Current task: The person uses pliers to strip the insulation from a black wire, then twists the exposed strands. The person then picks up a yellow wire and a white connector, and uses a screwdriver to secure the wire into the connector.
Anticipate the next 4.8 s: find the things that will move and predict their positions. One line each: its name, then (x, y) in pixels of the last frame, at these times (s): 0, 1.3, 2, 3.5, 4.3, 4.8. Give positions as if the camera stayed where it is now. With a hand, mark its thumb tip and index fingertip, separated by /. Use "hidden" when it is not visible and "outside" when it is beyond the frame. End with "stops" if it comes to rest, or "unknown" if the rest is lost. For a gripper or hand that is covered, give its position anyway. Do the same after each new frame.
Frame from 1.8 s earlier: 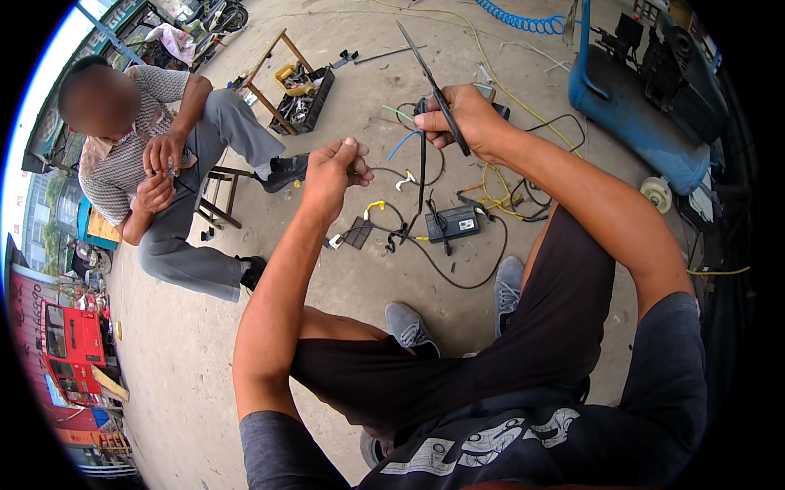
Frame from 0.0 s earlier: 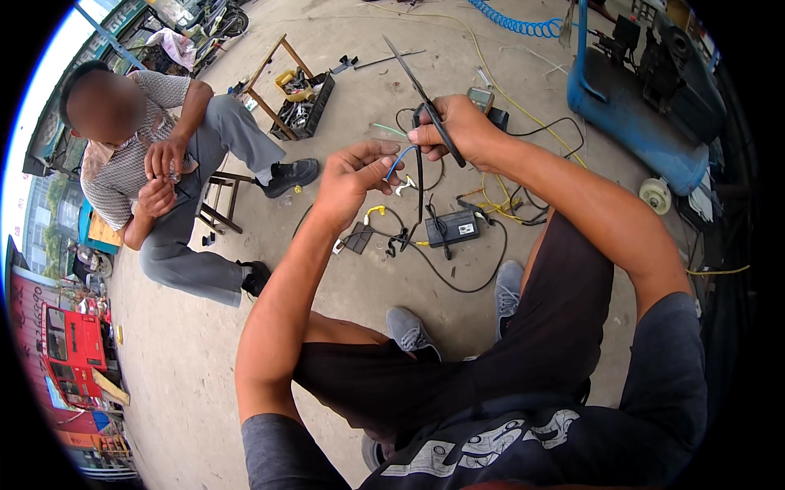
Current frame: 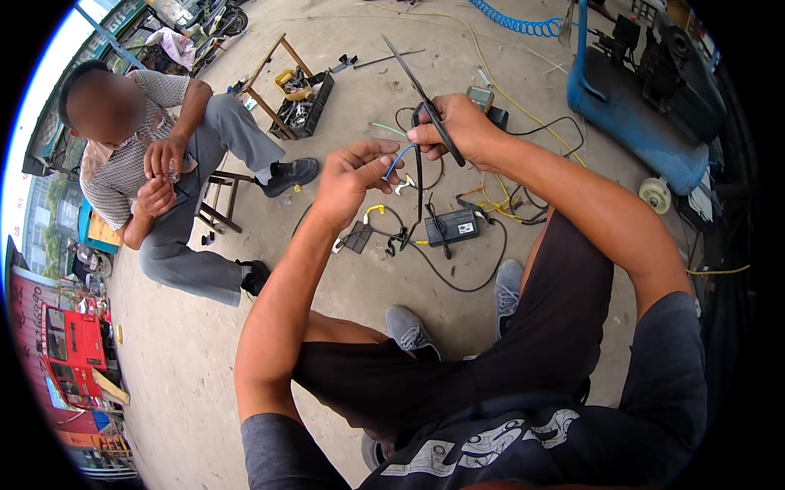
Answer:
large black scissors: (428, 104) (420, 111) (423, 107) (432, 91) (439, 89) (428, 99)
black cable with blue and green inner wires: (420, 184) (414, 190) (409, 196) (420, 187) (416, 177) (421, 186)
left hand: (389, 157)/(397, 148) (381, 156)/(391, 150) (395, 154)/(411, 145) (425, 171)/(411, 167) (398, 153)/(398, 156) (407, 151)/(412, 149)
right hand: (407, 133)/(420, 126) (406, 143)/(416, 134) (412, 137)/(415, 130) (423, 125)/(422, 118) (425, 120)/(427, 114) (422, 133)/(424, 129)

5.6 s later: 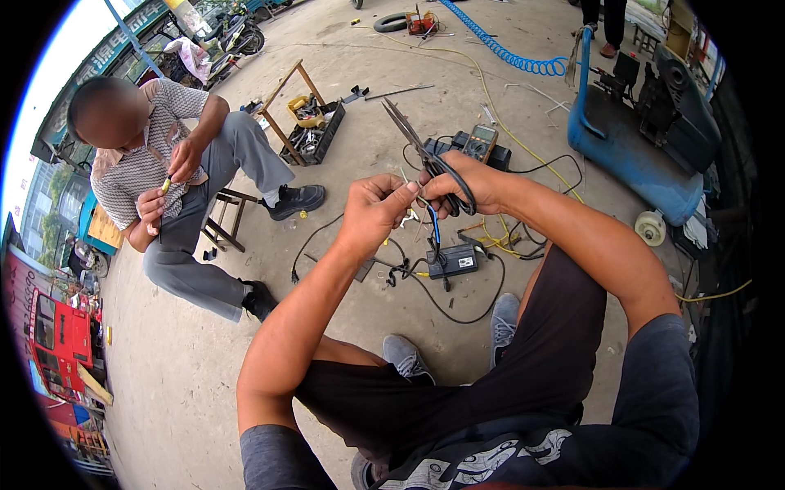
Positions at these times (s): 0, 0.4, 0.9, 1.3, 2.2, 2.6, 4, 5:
large black scissors: (426, 156) (426, 156) (428, 152) (431, 150) (436, 146) (430, 150) (420, 180) (423, 177)
black cable with blue and green inner wires: (435, 233) (436, 233) (436, 232) (436, 231) (433, 227) (426, 228) (383, 228) (386, 225)
left hand: (416, 185)/(408, 204) (415, 185)/(407, 202) (403, 176)/(400, 195) (387, 167)/(389, 183) (425, 209)/(430, 189) (424, 193)/(427, 186) (390, 176)/(392, 184) (392, 168)/(394, 177)
right hand: (425, 191)/(425, 192) (425, 192)/(426, 194) (425, 188)/(426, 187) (426, 185)/(426, 181) (428, 176)/(429, 183) (424, 180)/(424, 188) (428, 208)/(443, 186) (437, 199)/(446, 186)

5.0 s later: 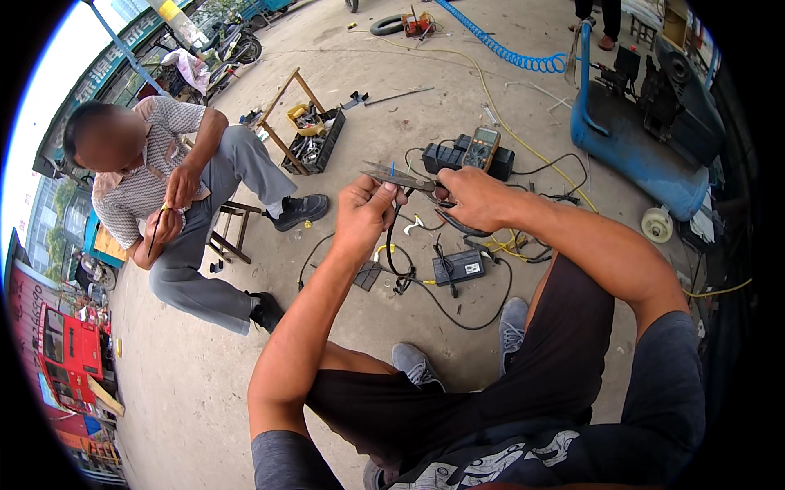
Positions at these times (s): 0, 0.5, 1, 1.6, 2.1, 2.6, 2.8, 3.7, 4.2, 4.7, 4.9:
large black scissors: (426, 187) (423, 197) (421, 198) (418, 197) (442, 153) (424, 165) (419, 183) stops
black cable with blue and green inner wires: (389, 239) (379, 259) (375, 258) (374, 259) (379, 254) (395, 232) (392, 233) (393, 236) (392, 236) (387, 243) (390, 248)
left hand: (393, 181)/(396, 189) (407, 185)/(397, 193) (403, 182)/(391, 196) (403, 178)/(387, 197) (398, 178)/(385, 190) (387, 178)/(391, 172) (387, 180)/(383, 182) (391, 189)/(393, 190) (393, 188)/(397, 189) (392, 187)/(394, 191) (403, 189)/(398, 195)
right hand: (441, 209)/(449, 196) (426, 225)/(445, 217) (422, 227)/(442, 224) (418, 225)/(439, 226) (424, 176)/(442, 189) (421, 201)/(439, 184) (424, 215)/(438, 193) (432, 214)/(445, 193) stops

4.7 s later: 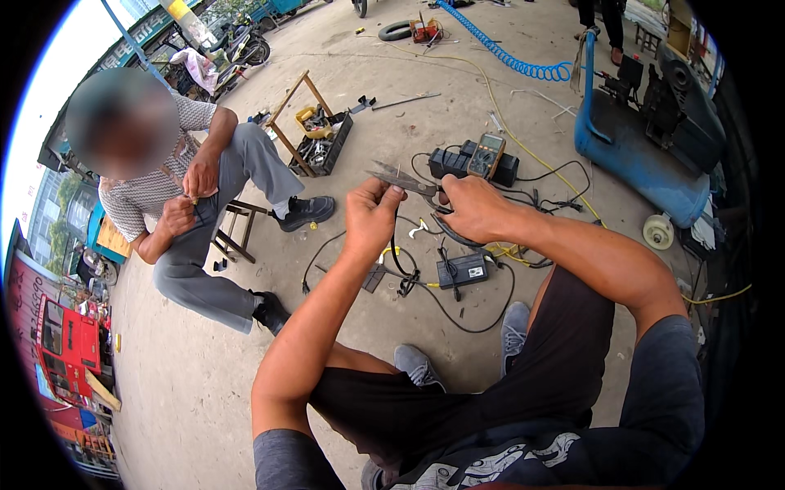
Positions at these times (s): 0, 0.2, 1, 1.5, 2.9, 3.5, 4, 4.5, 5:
large black scissors: (426, 190) (426, 188) (426, 191) (426, 190) (431, 167) (451, 160) (427, 181) (458, 154) (422, 197)
black cable with blue and green inner wires: (394, 243) (397, 248) (385, 267) (384, 268) (422, 250) stops
left hand: (401, 188)/(402, 192) (411, 190)/(406, 197) (419, 190)/(391, 209) (418, 188)/(387, 213) (430, 212)/(434, 215) (425, 204)/(425, 201) stops
right hand: (437, 214)/(452, 199) (439, 213)/(452, 198) (434, 216)/(448, 204) (433, 215)/(447, 204) (438, 198)/(448, 185) (436, 184)/(449, 188) (438, 196)/(449, 178) (441, 183)/(447, 188) (441, 196)/(445, 181)

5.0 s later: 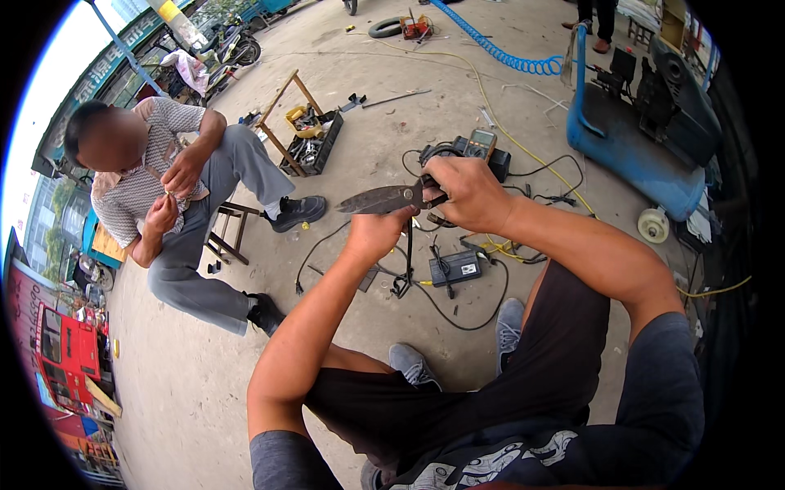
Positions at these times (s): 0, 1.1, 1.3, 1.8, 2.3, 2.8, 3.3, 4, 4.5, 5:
large black scissors: (410, 196) (410, 197) (426, 157) (446, 143) (421, 159) (436, 156) (420, 172) (442, 166) (451, 146) (426, 159)
right hand: (429, 195)/(433, 180) (428, 195)/(434, 179) (425, 191)/(436, 175) (431, 174)/(441, 167) (427, 190)/(438, 175) (430, 185)/(437, 164) (429, 192)/(436, 171) (426, 190)/(433, 194) (430, 167)/(445, 173) (427, 189)/(439, 174)

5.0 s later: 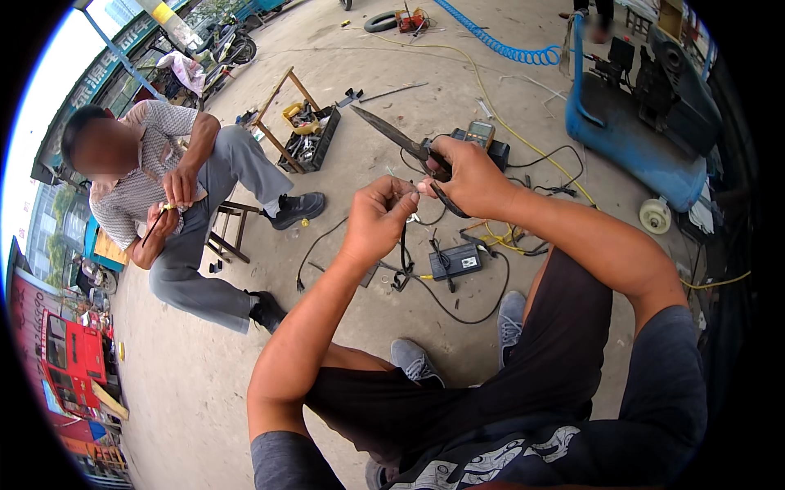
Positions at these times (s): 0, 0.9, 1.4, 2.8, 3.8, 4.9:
large black scissors: (421, 153) (414, 173) (435, 154) (437, 149) (408, 159) (536, 210)
black cable with blue and green inner wires: (402, 243) (401, 240) (400, 246) (399, 246) (403, 244) (353, 286)
left hand: (417, 197)/(412, 199) (407, 191)/(407, 193) (414, 198)/(409, 202) (411, 198)/(406, 202) (410, 196)/(407, 198) (346, 221)/(346, 223)
right hand: (422, 183)/(434, 168) (422, 190)/(432, 165) (418, 185)/(431, 177) (419, 180)/(433, 183) (422, 186)/(430, 165) (536, 224)/(551, 216)

